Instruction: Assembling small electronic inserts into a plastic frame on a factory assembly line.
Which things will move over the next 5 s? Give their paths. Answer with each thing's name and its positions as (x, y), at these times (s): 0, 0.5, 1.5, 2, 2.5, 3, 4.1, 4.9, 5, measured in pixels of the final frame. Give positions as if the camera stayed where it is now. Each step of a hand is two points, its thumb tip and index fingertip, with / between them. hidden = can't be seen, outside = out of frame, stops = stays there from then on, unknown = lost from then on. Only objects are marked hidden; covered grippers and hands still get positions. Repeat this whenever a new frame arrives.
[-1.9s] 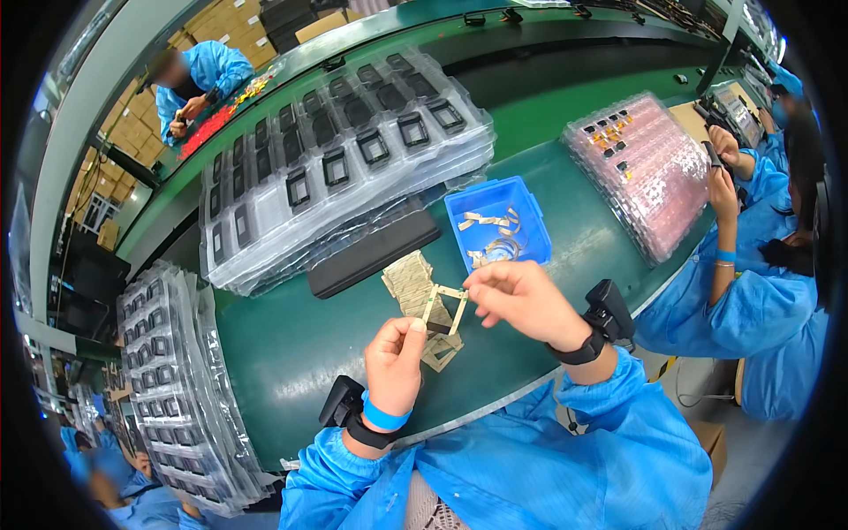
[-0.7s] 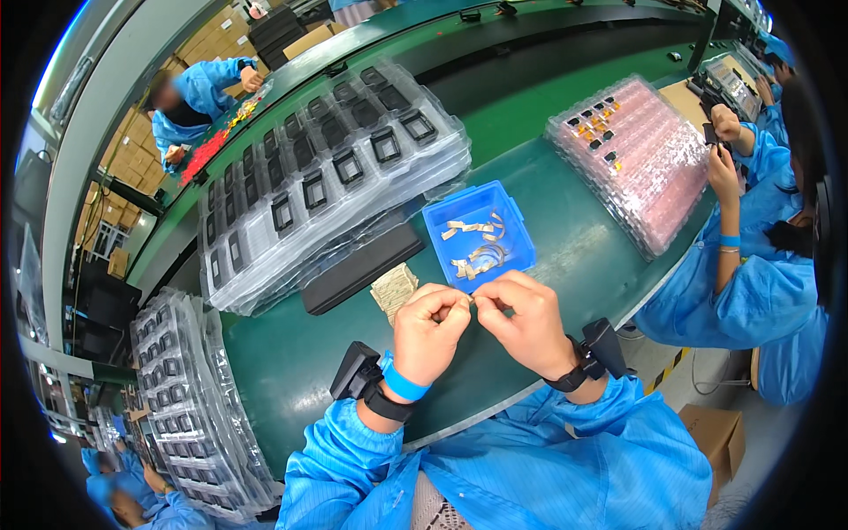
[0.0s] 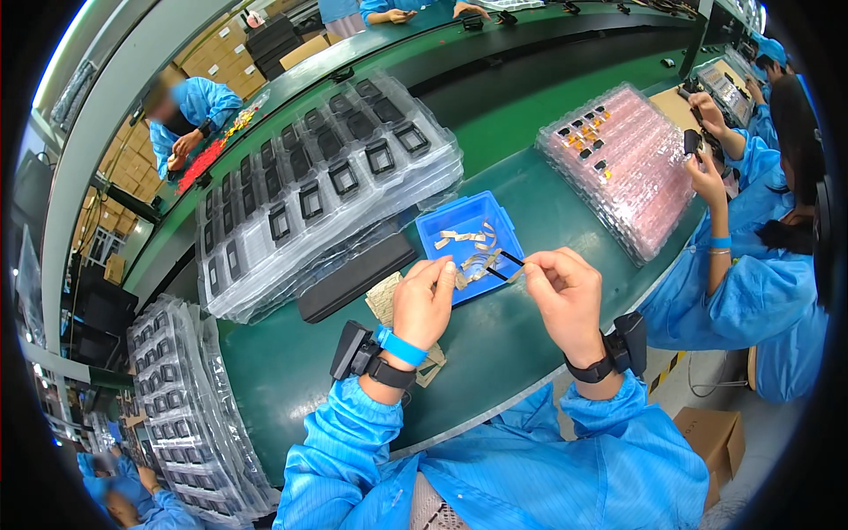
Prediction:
black adhesive gasket with tan backing: (505, 268) (427, 316) (405, 397) (406, 398) (405, 399) (405, 400) (403, 401) (389, 396) (393, 396)
black plastic frame: hidden (396, 401) (390, 405) (391, 406) (391, 405) (389, 406) (389, 406) (378, 401) (380, 401)
left hand: (450, 266)/(447, 259) (407, 321)/(413, 324) (406, 425)/(377, 402) (410, 422)/(383, 403) (408, 423)/(395, 414) (407, 422)/(397, 414) (407, 422)/(388, 405) (404, 421)/(372, 411) (388, 411)/(368, 401)
right hand: (529, 267)/(526, 264) (439, 348)/(436, 337) (416, 395)/(419, 394) (415, 393)/(420, 392) (415, 394)/(421, 390) (414, 395)/(419, 391) (413, 395)/(419, 392) (402, 378)/(396, 368) (400, 382)/(396, 373)

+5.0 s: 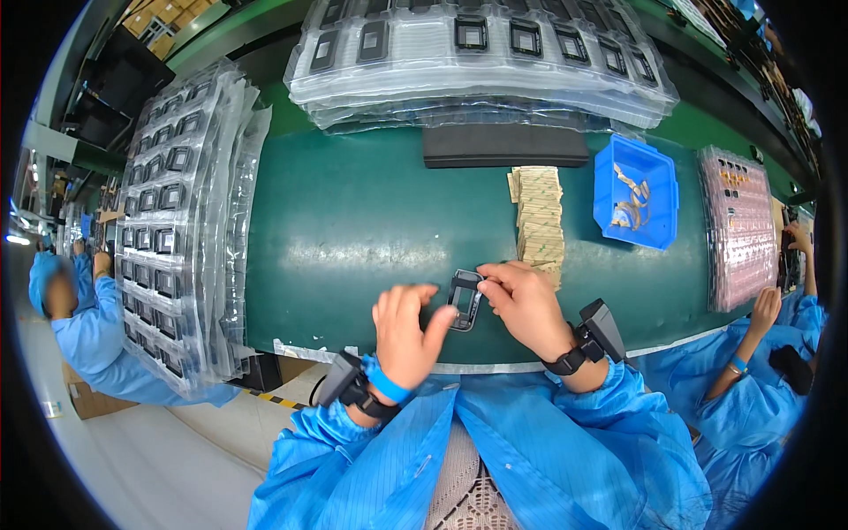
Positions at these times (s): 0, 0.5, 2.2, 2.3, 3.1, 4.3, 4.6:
black plastic frame: (464, 299) (462, 305) (443, 292) (442, 292) (433, 294) (449, 297) (433, 299)
left hand: (450, 312)/(434, 290) (451, 282)/(453, 269) (438, 321)/(448, 310) (439, 321)/(448, 310) (437, 322)/(450, 306) (433, 319)/(447, 308) (419, 318)/(427, 313)
right hand: (484, 284)/(482, 272) (476, 281)/(478, 276) (470, 305)/(459, 291) (468, 302)/(458, 290) (440, 289)/(434, 282) (541, 248)/(540, 244) (649, 196)/(653, 190)

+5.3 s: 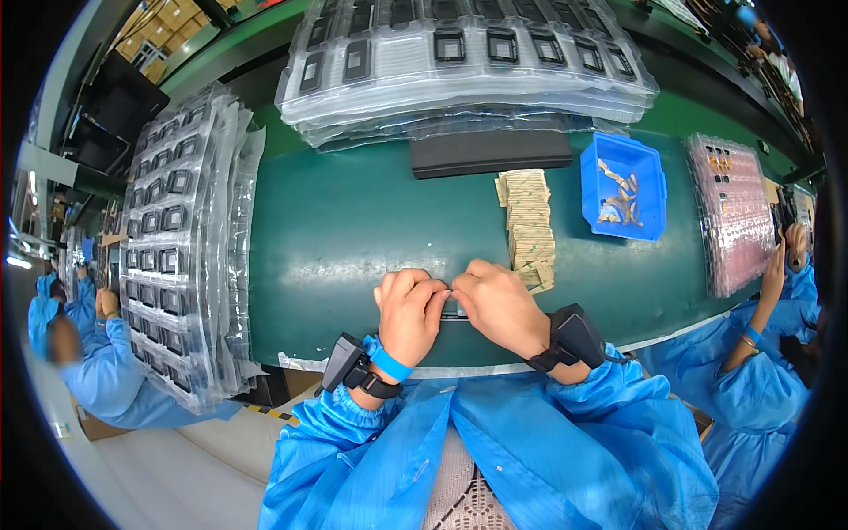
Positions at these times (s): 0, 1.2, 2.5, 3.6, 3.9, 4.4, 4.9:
black plastic frame: (452, 307) (431, 298) (432, 306) (449, 288) (436, 291) (438, 292) (442, 286)
left hand: (443, 294)/(442, 290) (441, 320)/(420, 287) (450, 324)/(433, 306) (434, 310)/(403, 262) (440, 311)/(406, 262) (441, 315)/(407, 265) (438, 309)/(406, 260)
right hand: (459, 295)/(463, 292) (461, 305)/(455, 291) (453, 285)/(459, 286) (519, 272)/(497, 254) (467, 304)/(438, 292) (470, 295)/(442, 289) (481, 278)/(464, 271)

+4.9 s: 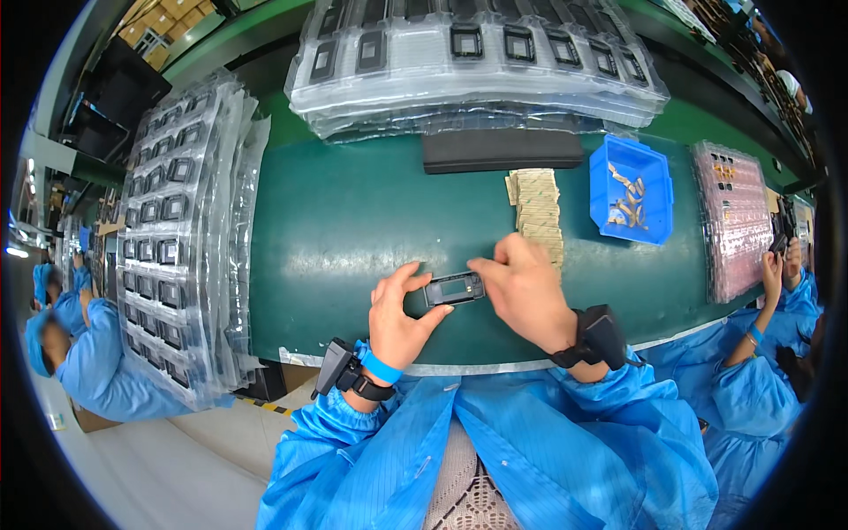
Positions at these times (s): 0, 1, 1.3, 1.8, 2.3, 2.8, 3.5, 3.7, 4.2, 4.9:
black plastic frame: (453, 289) hidden hidden (414, 53) stops
black plastic frame: (371, 50) (371, 50) (365, 99) (358, 211) (471, 291) (474, 300) hidden hidden hidden hidden
black adhesive gasket with tan backing: hidden hidden hidden hidden (533, 286) (524, 296) (529, 278) (526, 282) (534, 251) (591, 241)
left hand: (444, 310)/(414, 262) (436, 299)/(410, 268) (435, 296)/(412, 267) (386, 275)/(402, 269) (444, 283)/(446, 287) (453, 292)/(448, 285) (512, 285)/(514, 285) (508, 284)/(513, 289) (504, 257)/(516, 268) (560, 244)/(561, 255)
right hand: (489, 281)/(472, 273) (413, 50)/(420, 44) (363, 74)/(379, 75) (364, 254)/(371, 242) (540, 273)/(544, 264) (532, 311)/(534, 304) (534, 290)/(538, 282) (532, 292)/(538, 284) (596, 247)/(604, 241) (615, 231)/(604, 236)

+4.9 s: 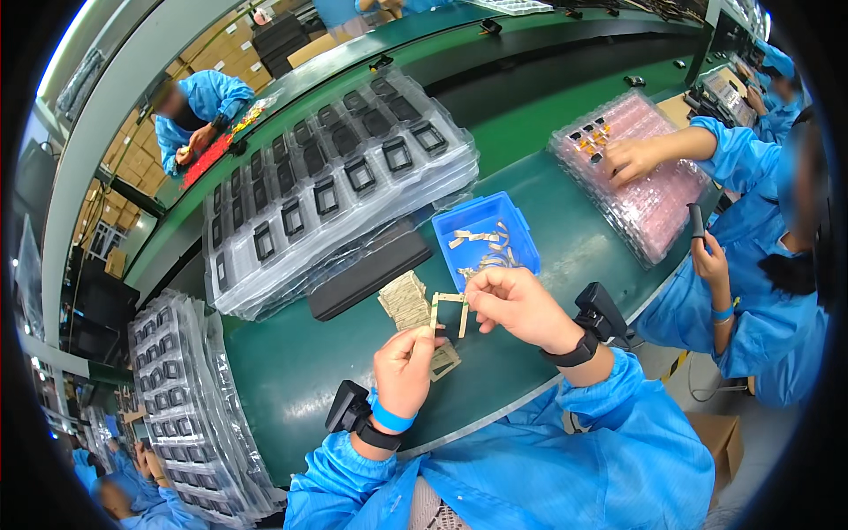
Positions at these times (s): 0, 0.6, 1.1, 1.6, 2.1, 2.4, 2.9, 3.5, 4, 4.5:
black adhesive gasket with tan backing: (449, 315) (466, 283) (486, 301) (525, 263) (471, 305) (439, 328) (405, 375) (399, 398) stops
left hand: (427, 330)/(439, 335) (463, 306)/(465, 305) (476, 304)/(480, 301) (464, 277)/(460, 270) (452, 272)/(463, 285) (416, 328)/(424, 332) (393, 387)/(382, 373) (407, 420)/(367, 391) (408, 420)/(393, 410) (409, 420)/(394, 411)
right hand: (467, 295)/(464, 302) (477, 316)/(475, 300) (492, 299)/(491, 294) (548, 256)/(544, 259) (515, 289)/(520, 279) (453, 353)/(452, 342) (420, 373)/(424, 367) (413, 394)/(418, 393) stops

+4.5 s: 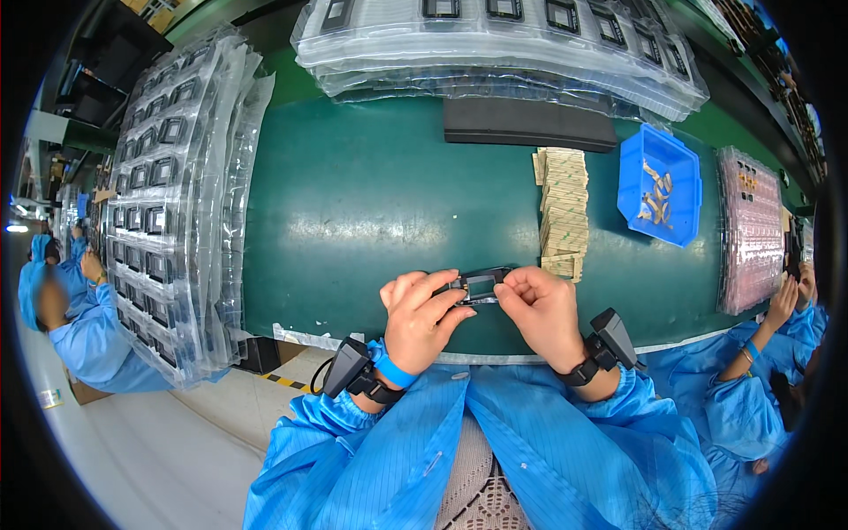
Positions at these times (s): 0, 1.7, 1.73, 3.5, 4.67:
black plastic frame: (476, 288) (473, 286) (474, 286) (471, 290) (460, 277)
left hand: (467, 314)/(459, 295) (464, 311)/(458, 297) (464, 311)/(457, 295) (463, 263)/(466, 252) (447, 305)/(462, 294)
right hand: (499, 288)/(504, 289) (496, 290)/(503, 289) (497, 290)/(503, 288) (485, 263)/(491, 264) (491, 296)/(477, 276)

